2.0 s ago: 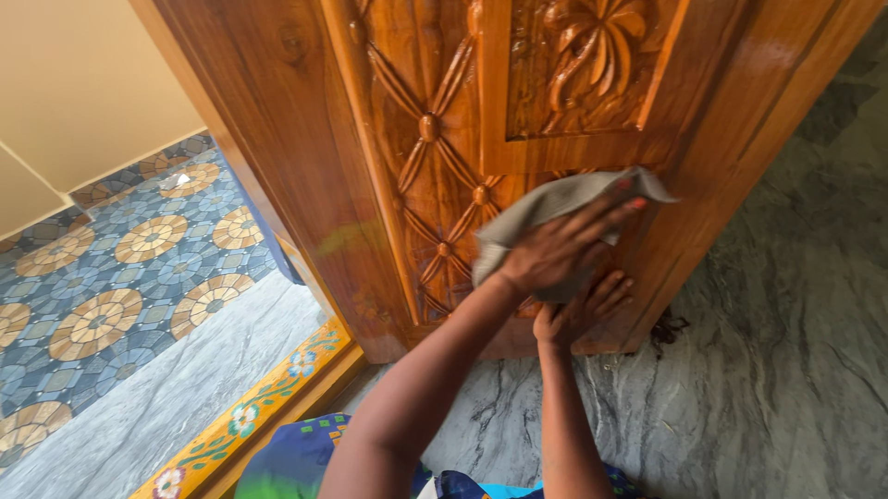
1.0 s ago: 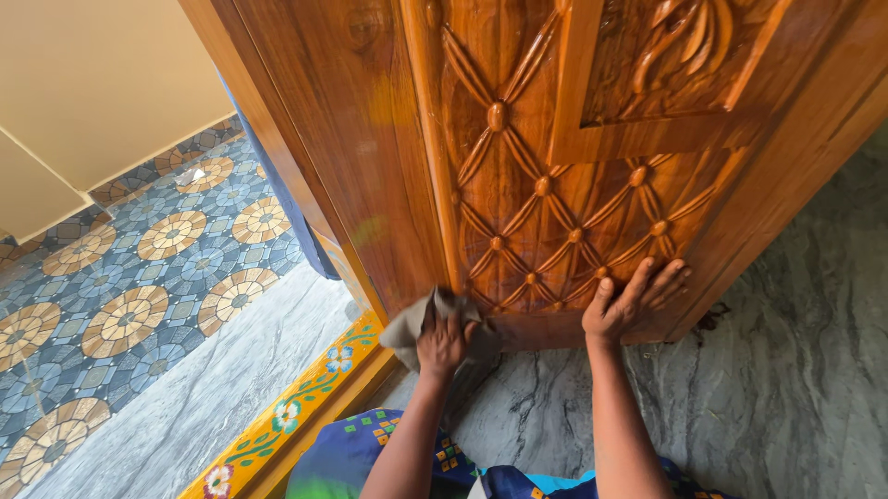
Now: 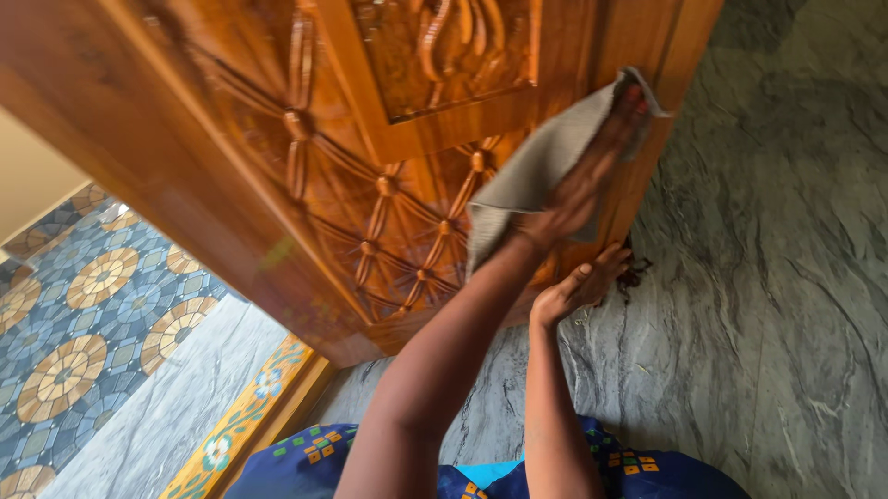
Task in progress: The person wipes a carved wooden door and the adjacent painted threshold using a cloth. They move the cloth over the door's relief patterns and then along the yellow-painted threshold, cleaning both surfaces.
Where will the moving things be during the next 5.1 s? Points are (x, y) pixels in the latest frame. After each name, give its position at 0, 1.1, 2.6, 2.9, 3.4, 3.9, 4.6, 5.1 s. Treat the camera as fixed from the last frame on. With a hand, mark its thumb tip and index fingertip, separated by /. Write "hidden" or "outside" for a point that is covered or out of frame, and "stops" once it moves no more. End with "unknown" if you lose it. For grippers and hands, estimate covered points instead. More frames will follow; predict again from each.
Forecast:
grey cleaning cloth: (558, 169) (499, 248) (404, 291) (474, 300) (410, 192) (446, 340) (435, 323) (561, 270)
left hand: (617, 160)/(633, 112) (531, 252)/(554, 200) (400, 329)/(405, 286) (384, 344)/(357, 305) (384, 348)/(340, 308) (403, 343)/(362, 301) (405, 338)/(370, 294) (402, 337)/(368, 294)
right hand: (591, 266)/(619, 241) (533, 278)/(561, 247) (416, 301)/(446, 260) (455, 288)/(494, 269) (365, 221)/(374, 178) (407, 342)/(405, 322) (400, 335)/(408, 308) (512, 257)/(543, 235)

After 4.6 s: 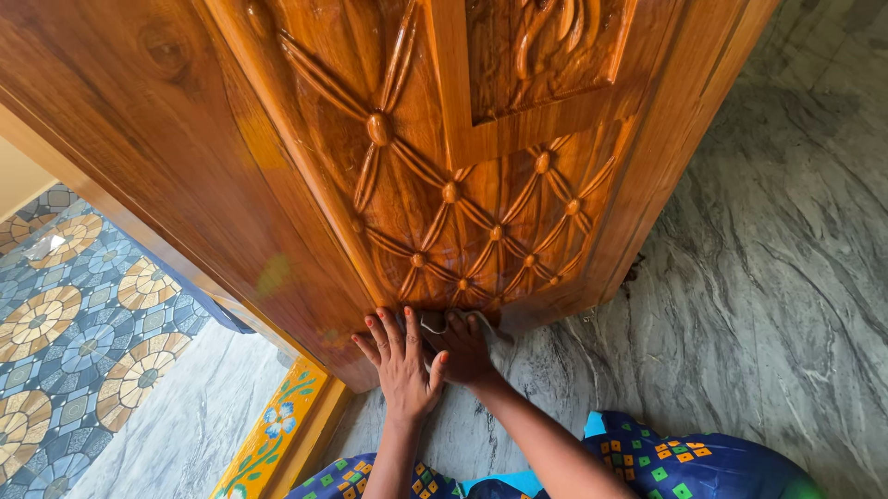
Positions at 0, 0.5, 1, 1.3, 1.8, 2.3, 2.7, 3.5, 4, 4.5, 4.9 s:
grey cleaning cloth: (458, 333) (591, 270) (461, 315) (537, 271) (462, 265) (574, 213) (569, 198) (459, 329) (573, 274) (485, 263) (580, 264)
right hand: (423, 348)/(428, 320) (540, 260)/(569, 236) (421, 343)/(424, 326) (498, 272)/(517, 228) (400, 277)/(412, 230) (539, 207)/(571, 155) (513, 181)/(557, 144) (443, 328)/(440, 302) (526, 275)/(558, 238) (435, 281)/(437, 234) (543, 249)/(582, 219)

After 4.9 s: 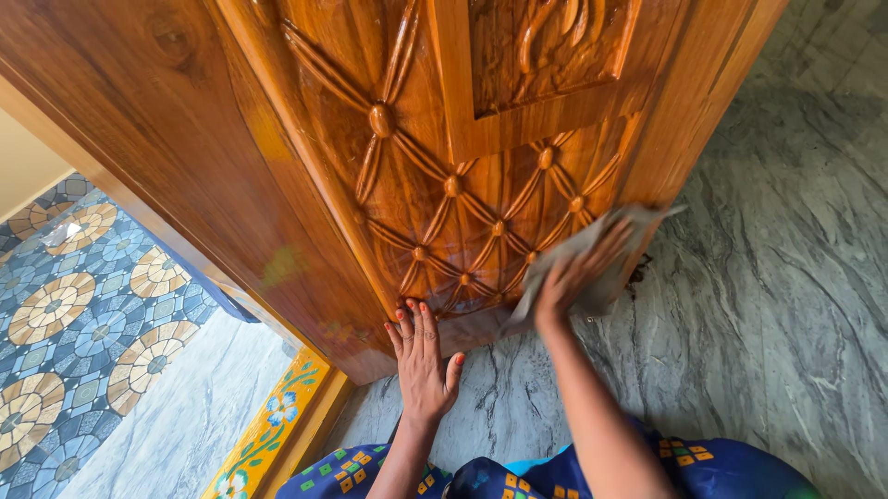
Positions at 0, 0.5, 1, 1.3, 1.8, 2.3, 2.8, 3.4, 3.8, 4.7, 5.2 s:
grey cleaning cloth: (588, 261) (489, 276) (528, 271) (536, 265) (562, 203) (475, 225) (618, 259) (578, 178) (417, 291) (533, 201) (460, 335)
left hand: (464, 349)/(420, 304) (467, 350)/(426, 306) (484, 315)/(436, 276) (488, 327)/(446, 281) (494, 332)/(447, 281) (492, 337)/(451, 290) (494, 333)/(443, 280) (490, 334)/(444, 282) (449, 348)/(391, 311) (435, 334)/(374, 292) (440, 328)/(383, 287)
right hand: (549, 245)/(591, 214) (453, 284)/(454, 250) (475, 279)/(510, 245) (482, 281)/(480, 245) (510, 205)/(554, 157) (425, 245)/(434, 187) (625, 245)/(659, 222) (525, 156)/(586, 117) (371, 323)/(358, 282) (461, 192)/(491, 156) (426, 355)/(420, 325)

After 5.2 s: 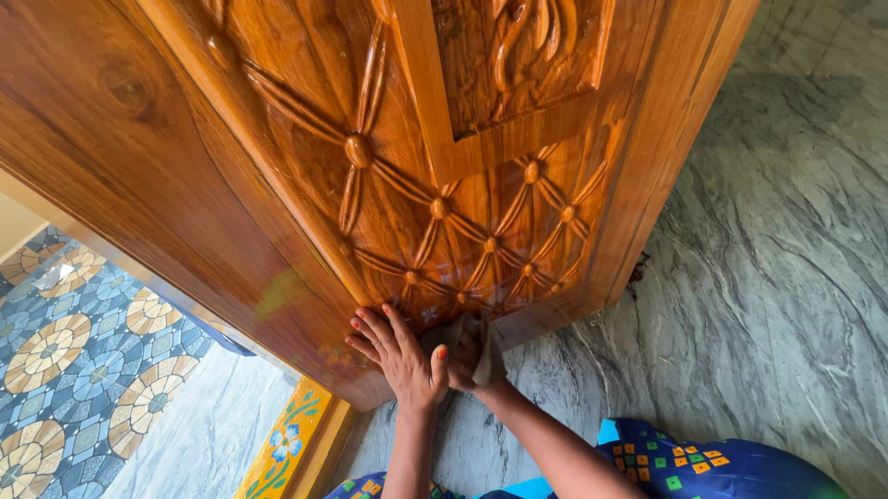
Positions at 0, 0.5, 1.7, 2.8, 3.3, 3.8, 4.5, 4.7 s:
grey cleaning cloth: (465, 349) (571, 273) (614, 227) (558, 263) (468, 333) (591, 275) (504, 301) (475, 293)
left hand: (443, 347)/(382, 308) (471, 342)/(413, 308) unknown
right hand: (431, 373)/(423, 342) (514, 267)/(556, 240) (607, 191)/(668, 173) (535, 249)/(563, 218) (439, 332)/(441, 300) (560, 252)/(589, 224) (455, 312)/(456, 285) (438, 305)/(431, 276)

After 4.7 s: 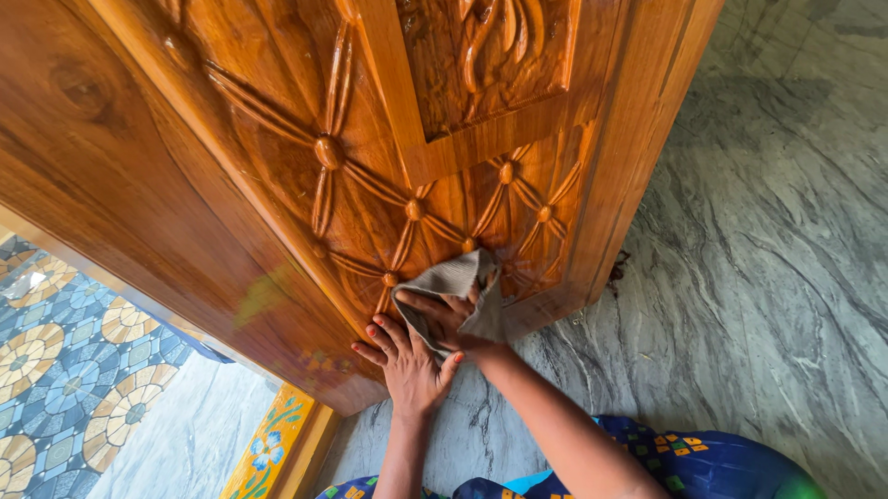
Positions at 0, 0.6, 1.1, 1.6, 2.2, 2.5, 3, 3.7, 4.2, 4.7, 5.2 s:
grey cleaning cloth: (452, 299) (589, 157) (577, 285) (571, 215) (418, 300) (448, 359) (514, 279) (488, 326) (467, 342) (549, 284) (478, 349)
right hand: (416, 312)/(408, 283) (559, 123)/(615, 89) (585, 252)/(630, 239) (531, 195)/(580, 166) (370, 328)/(359, 297) (421, 362)/(408, 339) (484, 276)/(527, 245) (432, 333)/(434, 303) (459, 330)/(423, 311) (523, 289)/(554, 252) (435, 356)/(450, 324)

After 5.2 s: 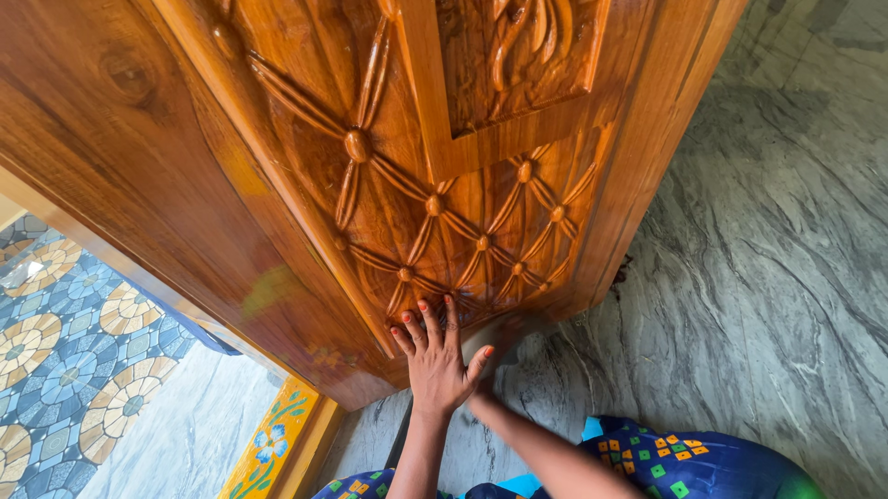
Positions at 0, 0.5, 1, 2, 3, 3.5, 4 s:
grey cleaning cloth: (488, 347) (528, 332) (585, 260) (569, 227) (591, 204) (586, 280) (583, 192)
right hand: (445, 352)/(461, 321) (498, 314)/(513, 298) (571, 254)/(599, 242) (519, 208)/(561, 173) (554, 184)/(599, 142) (572, 260)/(620, 229) (543, 163)/(575, 121)

